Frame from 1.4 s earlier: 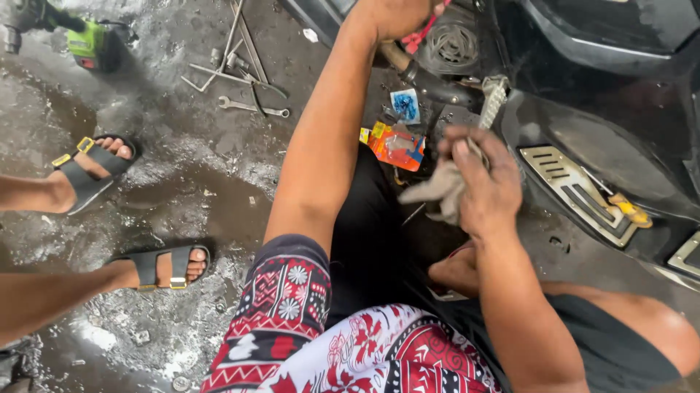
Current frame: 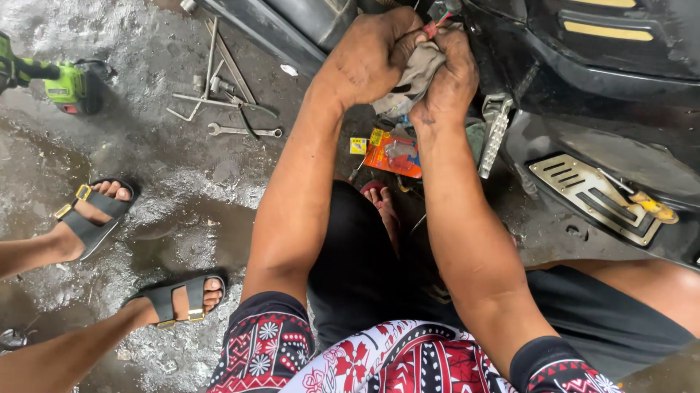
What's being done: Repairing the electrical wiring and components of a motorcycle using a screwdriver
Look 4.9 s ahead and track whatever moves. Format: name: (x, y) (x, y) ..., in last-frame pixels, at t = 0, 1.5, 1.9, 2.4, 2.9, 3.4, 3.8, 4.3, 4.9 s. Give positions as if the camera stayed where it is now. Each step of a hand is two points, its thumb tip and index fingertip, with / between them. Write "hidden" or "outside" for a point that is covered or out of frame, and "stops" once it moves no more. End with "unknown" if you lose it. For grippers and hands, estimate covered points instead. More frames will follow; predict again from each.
grey cloth rag: (409, 83) (424, 245) (430, 250) (430, 257) (436, 258) (412, 250) (403, 240) (413, 265) hidden
red wiring connector with coloured wires: (430, 31) (454, 127) (454, 135) (384, 90) hidden hidden hidden hidden (393, 86)
left hand: (417, 42)/(414, 46) (457, 132)/(458, 120) (458, 134)/(456, 124) (398, 96)/(407, 96) (413, 99)/(415, 99) (394, 83)/(403, 91) (366, 78)/(357, 80) (399, 82)/(373, 89) (424, 82)/(398, 79)
right hand: (448, 39)/(434, 33) (424, 233)/(422, 223) (429, 233)/(428, 225) (429, 237)/(428, 229) (431, 242)/(438, 226) (418, 227)/(427, 221) (402, 215)/(406, 207) (398, 234)/(405, 234) (365, 191)/(365, 184)

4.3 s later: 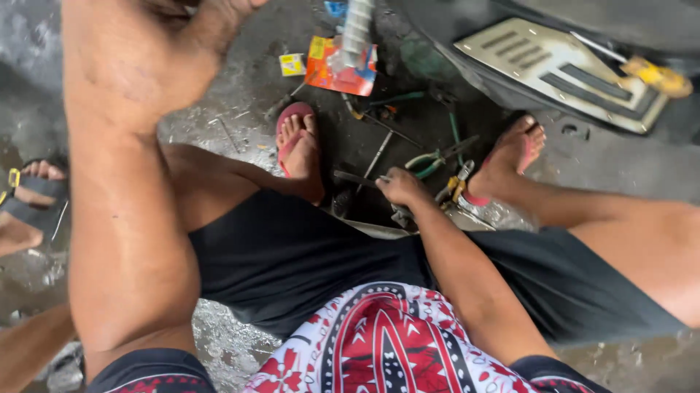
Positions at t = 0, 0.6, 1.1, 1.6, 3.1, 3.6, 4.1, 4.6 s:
grey cloth rag: (402, 216) hidden hidden hidden (375, 193) (414, 162) (326, 167) (324, 145)
grey-handled screwdriver: hidden hidden hidden hidden (371, 163) (512, 123) (365, 117) (368, 92)
red wiring connector with coloured wires: hidden (201, 1) (196, 9) outside outside outside outside outside
left hand: outside/(224, 14) outside outside outside outside outside/(214, 11) outside outside
right hand: (382, 184)/(392, 183) (338, 142)/(338, 134) (309, 116)/(307, 106) (344, 144)/(344, 135) (357, 175)/(355, 137) unknown

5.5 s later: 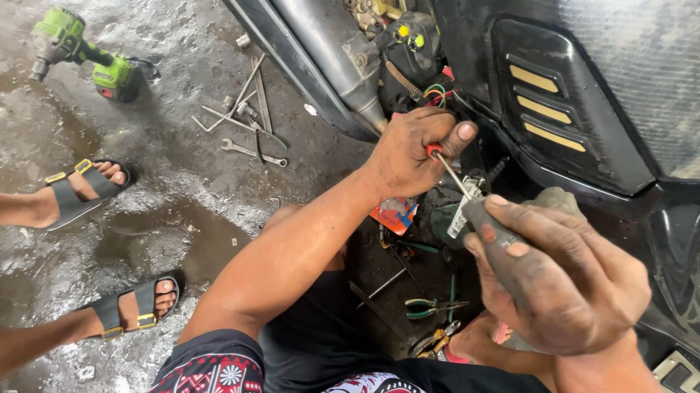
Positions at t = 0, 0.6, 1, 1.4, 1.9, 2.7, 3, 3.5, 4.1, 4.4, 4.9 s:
grey cloth rag: (550, 205) (511, 255) (532, 242) (530, 234) (528, 223) (533, 215) (535, 208) (533, 210) (528, 256) (524, 212) (522, 218)
grey-handled screwdriver: (489, 231) (509, 222) (518, 263) (503, 247) (491, 240) (486, 242) (483, 231) (491, 225) (517, 211) (475, 241) (475, 249)
red wiring connector with coloured wires: (434, 151) (424, 148) (421, 142) (431, 142) (428, 140) (431, 139) (433, 142) (433, 146) (431, 146) (433, 151) (433, 157)
left hand: (467, 129)/(435, 152) (462, 127)/(430, 150) (459, 111)/(434, 138) (466, 115)/(438, 140) (461, 110)/(437, 136) (462, 112)/(435, 138) (467, 117)/(438, 142) (465, 119)/(436, 144) (465, 120)/(436, 145) (466, 125)/(434, 150) (469, 137)/(437, 158)
right hand: (474, 230)/(495, 242) (489, 224)/(555, 228) (494, 271)/(563, 285) (477, 253)/(545, 268) (477, 252)/(521, 259) (478, 237)/(522, 260) (478, 228)/(504, 247) (480, 224)/(516, 254) (503, 208)/(531, 219) (472, 240)/(504, 257) (470, 257)/(500, 274)

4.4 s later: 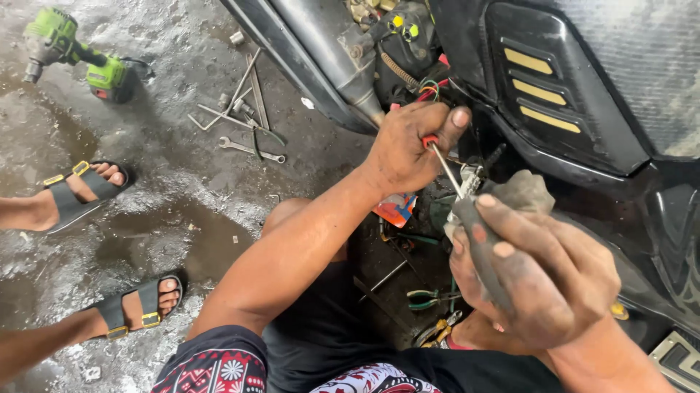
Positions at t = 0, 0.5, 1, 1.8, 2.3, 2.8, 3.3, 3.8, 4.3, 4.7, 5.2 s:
grey cloth rag: (521, 196) (519, 202) (524, 197) (516, 208) (515, 218) (515, 235) (511, 229) (523, 225) (522, 226) (523, 216) (520, 212)
grey-handled screwdriver: (474, 227) (474, 235) (479, 226) (486, 234) (488, 242) (486, 270) (478, 255) (479, 244) (492, 264) (478, 245) (493, 239)
red wiring connector with coloured wires: (430, 141) (430, 147) (427, 146) (423, 145) (432, 151) (424, 150) (428, 151) (435, 153) stops
left hand: (462, 114)/(430, 140) (465, 125)/(433, 148) (464, 126)/(431, 149) (455, 119)/(431, 145) (466, 120)/(437, 148) (460, 122)/(436, 150) (466, 124)/(436, 151) (468, 125)/(439, 151) (467, 130)/(430, 154) (468, 134)/(431, 156) (467, 132)/(436, 157)
right hand: (470, 227)/(503, 241) (468, 243)/(499, 257) (474, 231)/(515, 245) (460, 234)/(523, 253) (476, 241)/(539, 257) (487, 279)/(522, 271) (507, 284)/(495, 245) (466, 248)/(506, 264) (482, 262)/(534, 283) (475, 244)/(511, 265) (479, 234)/(518, 269)

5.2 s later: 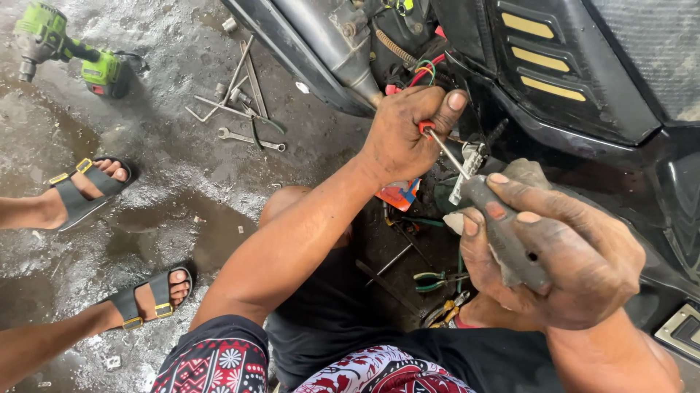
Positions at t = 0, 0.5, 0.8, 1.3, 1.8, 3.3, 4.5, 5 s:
grey cloth rag: (520, 179) (502, 178) (509, 197) (509, 188) (512, 182) (487, 221) (451, 202) (435, 183)
grey-handled screwdriver: (492, 210) (470, 212) (474, 245) (468, 231) (469, 218) (503, 200) (463, 137) (454, 132)
red wiring connector with coloured wires: (425, 128) (417, 122) (408, 124) (417, 123) (421, 125) (427, 135) (435, 118) (427, 122)
left hand: (461, 98)/(430, 129) (458, 96)/(429, 125) (449, 91)/(421, 122) (455, 94)/(421, 123) (457, 95)/(423, 126) (457, 102)/(434, 129) (464, 115)/(440, 115) (451, 113)/(444, 110)
right hand: (478, 205)/(520, 238) (490, 192)/(513, 205) (470, 240)/(511, 255) (466, 232)/(500, 249) (458, 217)/(501, 238) (480, 192)/(511, 219) (467, 144)/(464, 137) (427, 119)/(431, 117)

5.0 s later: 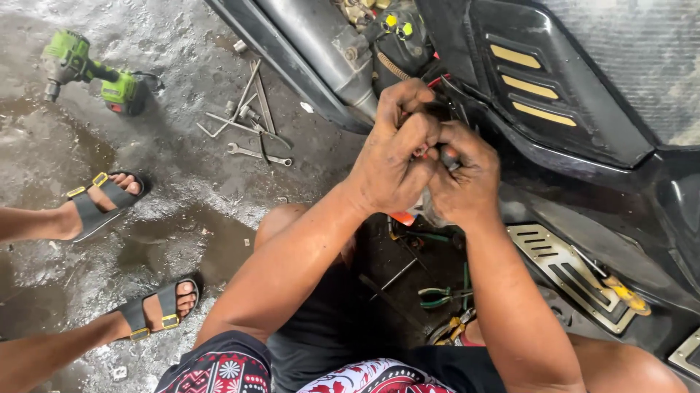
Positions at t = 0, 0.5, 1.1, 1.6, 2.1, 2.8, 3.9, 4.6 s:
grey cloth rag: (430, 207) (413, 202) (395, 197) (434, 217) (542, 297) (507, 264) hidden hidden
grey-handled screwdriver: (448, 158) hidden hidden hidden (549, 212) (523, 254) (518, 225) (498, 234)
red wiring connector with coloured wires: (420, 150) (417, 119) (375, 72) (400, 109) (425, 157) (431, 159) (437, 166) (423, 170)
left hand: (440, 144)/(434, 140) (429, 132)/(426, 121) (381, 94)/(391, 88) (407, 123)/(413, 107) (461, 162)/(435, 163) (475, 150)/(426, 167) (454, 169)/(430, 173) (440, 177)/(423, 179)
right hand: (422, 145)/(426, 144) (426, 133)/(428, 136) (412, 152)/(413, 150) (458, 159)/(457, 154) (594, 245)/(598, 216) (522, 265)/(547, 261) (506, 285)/(505, 235) (500, 262)/(498, 256)

